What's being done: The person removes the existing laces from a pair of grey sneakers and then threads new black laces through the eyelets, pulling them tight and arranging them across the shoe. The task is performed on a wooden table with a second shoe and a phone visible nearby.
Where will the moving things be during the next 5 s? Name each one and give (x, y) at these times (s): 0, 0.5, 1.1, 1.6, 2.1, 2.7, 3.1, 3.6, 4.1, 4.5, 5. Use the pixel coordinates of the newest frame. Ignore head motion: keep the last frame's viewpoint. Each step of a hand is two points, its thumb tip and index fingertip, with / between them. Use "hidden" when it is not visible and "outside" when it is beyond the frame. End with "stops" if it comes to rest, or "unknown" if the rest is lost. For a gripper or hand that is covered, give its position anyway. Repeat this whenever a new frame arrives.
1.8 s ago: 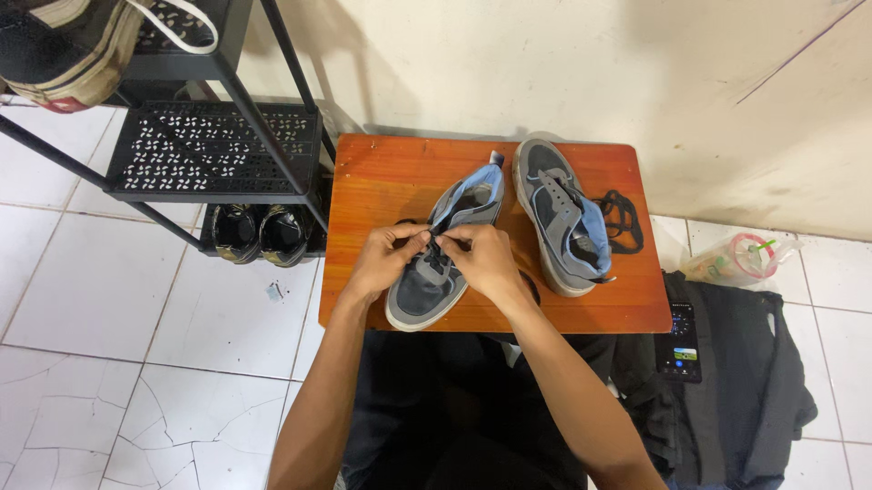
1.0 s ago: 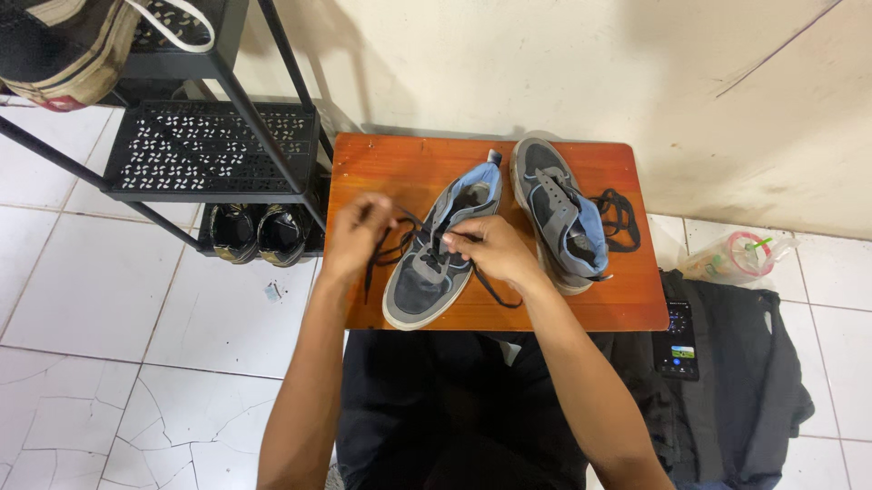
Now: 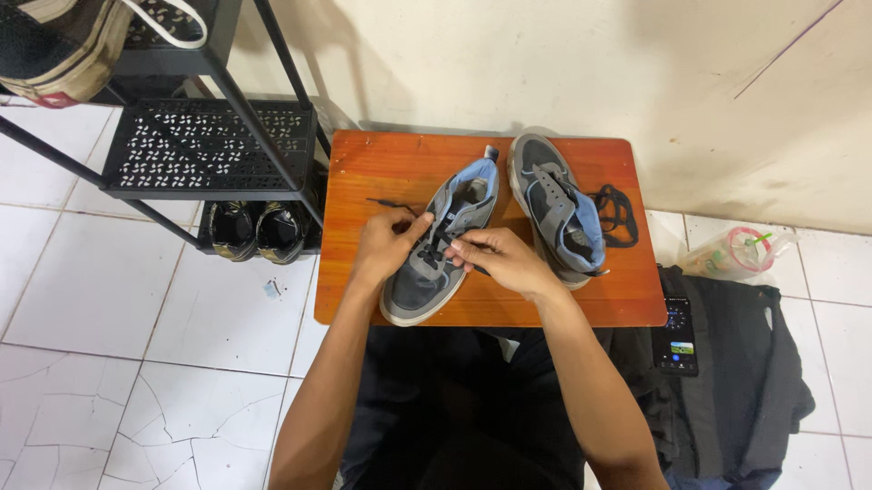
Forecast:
black shoelace: (429, 245) (415, 230) (426, 242) (420, 232) (417, 227) (431, 246) (430, 245) (423, 238) (433, 248) stops
left hand: (430, 219)/(422, 230) (348, 163)/(350, 184) (421, 221)/(411, 246) (378, 186)/(380, 195) (351, 152)/(357, 167) (429, 234)/(433, 219) (420, 228)/(422, 219) (408, 216)/(410, 203) (430, 239)/(436, 223) (429, 234)/(431, 226) (434, 236)/(431, 234)
right hand: (456, 247)/(448, 255) (465, 253)/(456, 257) (465, 237)/(458, 245) (454, 251)/(450, 235) (448, 255)/(453, 238) (454, 247)/(447, 245) (453, 240)/(444, 244) (441, 255)/(450, 245) stops

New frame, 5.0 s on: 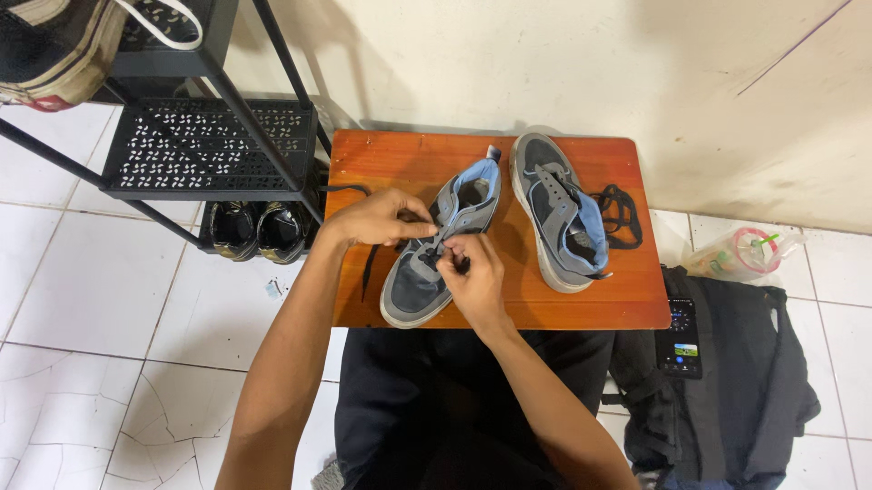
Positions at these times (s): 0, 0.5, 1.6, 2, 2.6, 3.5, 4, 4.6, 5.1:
black shoelace: (429, 246) (427, 244) (428, 247) (432, 248) (421, 242) (421, 239) (407, 220) (417, 217) (403, 206)
left hand: (431, 232)/(428, 231) (415, 239)/(421, 229) (428, 237)/(434, 210) (443, 231)/(437, 201) (411, 213)/(410, 206) (409, 227)/(408, 215) (411, 223)/(408, 234) (406, 217)/(396, 206) (382, 157)/(378, 140)
right hand: (446, 253)/(450, 242) (443, 256)/(444, 246) (478, 245)/(463, 228) (477, 241)/(460, 235) (474, 231)/(460, 218) (442, 215)/(440, 207) (455, 189)/(454, 182) (441, 219)/(436, 210) (419, 236)/(421, 230)

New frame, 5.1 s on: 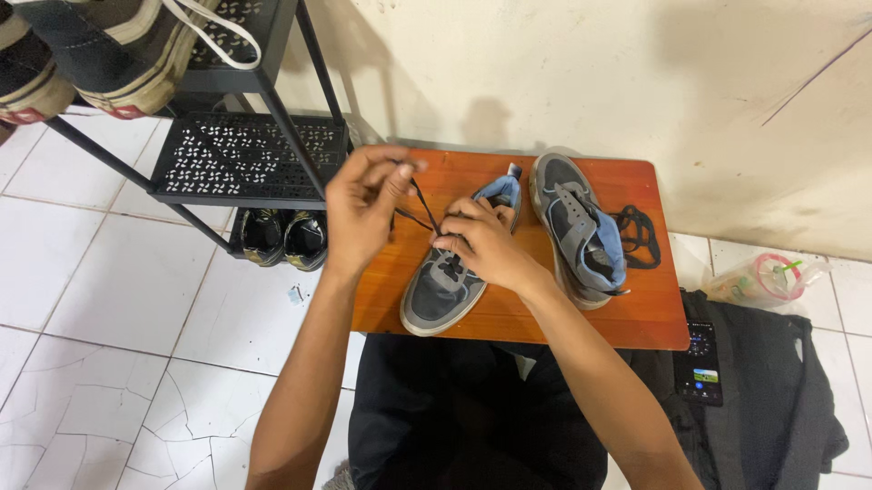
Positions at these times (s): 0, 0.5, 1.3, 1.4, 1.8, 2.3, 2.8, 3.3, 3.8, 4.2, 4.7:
black shoelace: (425, 218) (459, 218) (494, 192) (499, 189) (492, 186) (434, 191) (422, 237) (438, 258) (445, 252) (450, 252) (451, 247)
left hand: (408, 171)/(404, 155) (448, 223)/(440, 173) (459, 220)/(444, 184) (444, 216)/(430, 185) (396, 223)/(387, 197) (350, 211)/(359, 183) (370, 218)/(389, 197) (449, 261)/(461, 249) (441, 249)/(445, 245) (458, 247)/(454, 245) (456, 237)/(455, 234)
right hand: (437, 247)/(439, 242) (477, 207)/(467, 213) (551, 172)/(536, 177) (586, 163)/(566, 167) (658, 139)/(632, 144) (561, 165)/(537, 168) (483, 224)/(472, 215) (463, 264)/(451, 249) (478, 254)/(467, 240) (486, 256)/(480, 247) (490, 251)/(482, 247)

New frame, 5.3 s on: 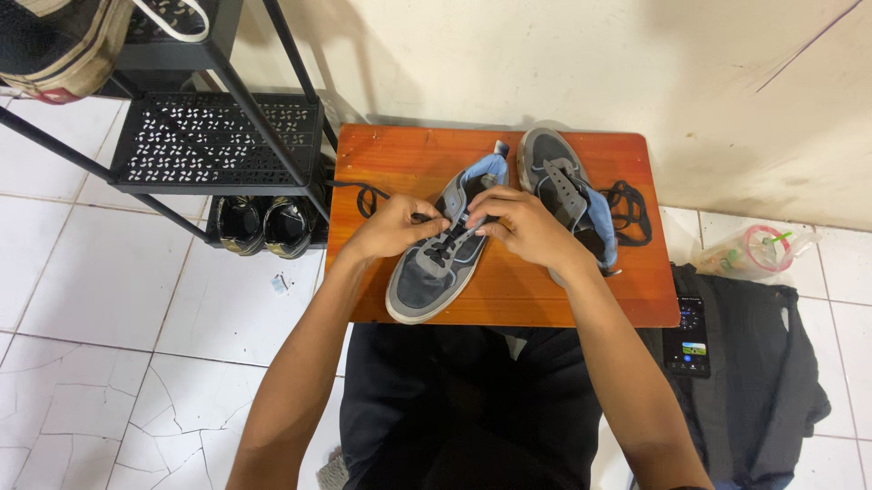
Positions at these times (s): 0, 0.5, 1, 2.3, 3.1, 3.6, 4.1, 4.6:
black shoelace: (443, 234) (443, 240) (468, 233) (477, 244) (491, 248) (447, 246) (460, 264) (460, 264)
left hand: (445, 229)/(446, 230) (448, 232)/(447, 230) (452, 226)/(452, 220) (451, 216)/(465, 200) (434, 224)/(444, 207) (428, 224)/(446, 220) (431, 227)/(439, 224) (428, 254)/(447, 237)
right hand: (475, 233)/(468, 227) (460, 254)/(471, 238) (488, 244)/(492, 241) (517, 226)/(523, 219) (521, 266)/(532, 249) (448, 262)/(459, 222) (483, 215)/(467, 214) (477, 244)/(458, 243)

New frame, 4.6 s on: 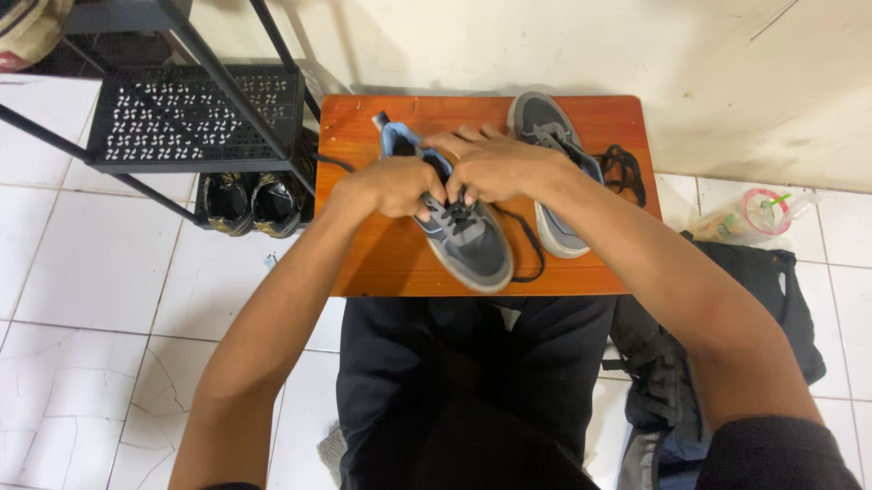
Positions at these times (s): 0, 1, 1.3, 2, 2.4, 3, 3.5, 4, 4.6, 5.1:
grey sneaker with blue lining: (448, 211) (437, 223) (438, 222) (439, 209) (438, 202) (458, 195) (432, 179) (427, 175) (444, 194) (436, 197)
black shoelace: (458, 215) (458, 215) (458, 215) (443, 218) (460, 200) (476, 175) (454, 180) (432, 192) (431, 206) (468, 216)
left hand: (423, 222)/(442, 204) (408, 242)/(417, 220) (403, 236)/(422, 203) (406, 171)/(422, 160) (419, 200)/(419, 178) (470, 246)/(423, 186) (460, 277)/(404, 205) (428, 256)/(371, 173) (399, 252)/(402, 157) (432, 184)/(433, 161)
right hand: (473, 209)/(453, 210) (460, 227)/(447, 216) (464, 223)/(440, 214) (476, 226)/(474, 186) (550, 222)/(545, 187) (539, 176)/(536, 163) (541, 214)/(535, 179) (514, 218)/(504, 187) (553, 215)/(497, 207) (679, 282)/(627, 301)

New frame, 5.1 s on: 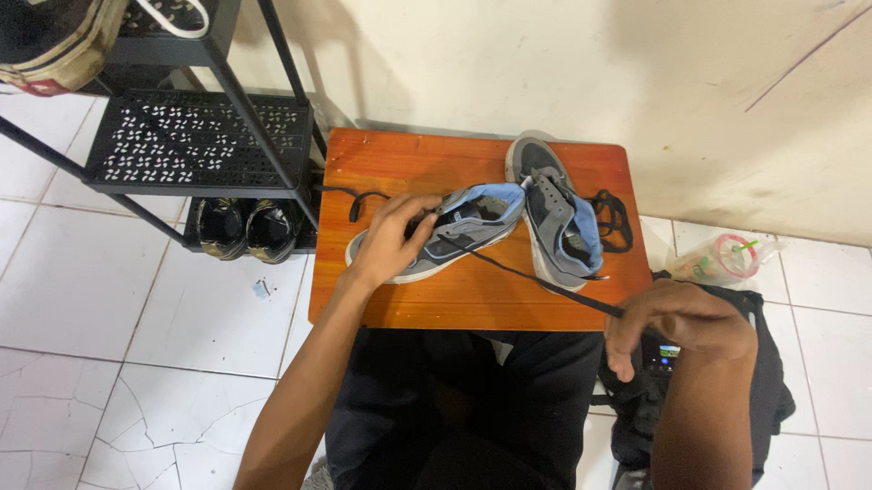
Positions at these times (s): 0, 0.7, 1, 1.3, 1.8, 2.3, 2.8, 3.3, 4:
black shoelace: (490, 261) (529, 249) (509, 277) (474, 261) (445, 249) (441, 249) (439, 248) (438, 245) (413, 168)
left hand: (438, 222)/(439, 200) (441, 201)/(443, 196) (439, 205)/(444, 193) (437, 202)/(436, 196) (435, 199)/(431, 201) (433, 197)/(432, 197) (434, 197)/(433, 195) (436, 193)/(436, 198) (323, 81)/(327, 82)
right hand: (671, 328)/(624, 344) (790, 316)/(741, 297) (631, 289)/(600, 247) (489, 235)/(474, 228) (450, 198)/(449, 198) (445, 213)/(451, 212) (447, 213)/(455, 213) (442, 210)/(449, 208) (441, 211)/(442, 215)

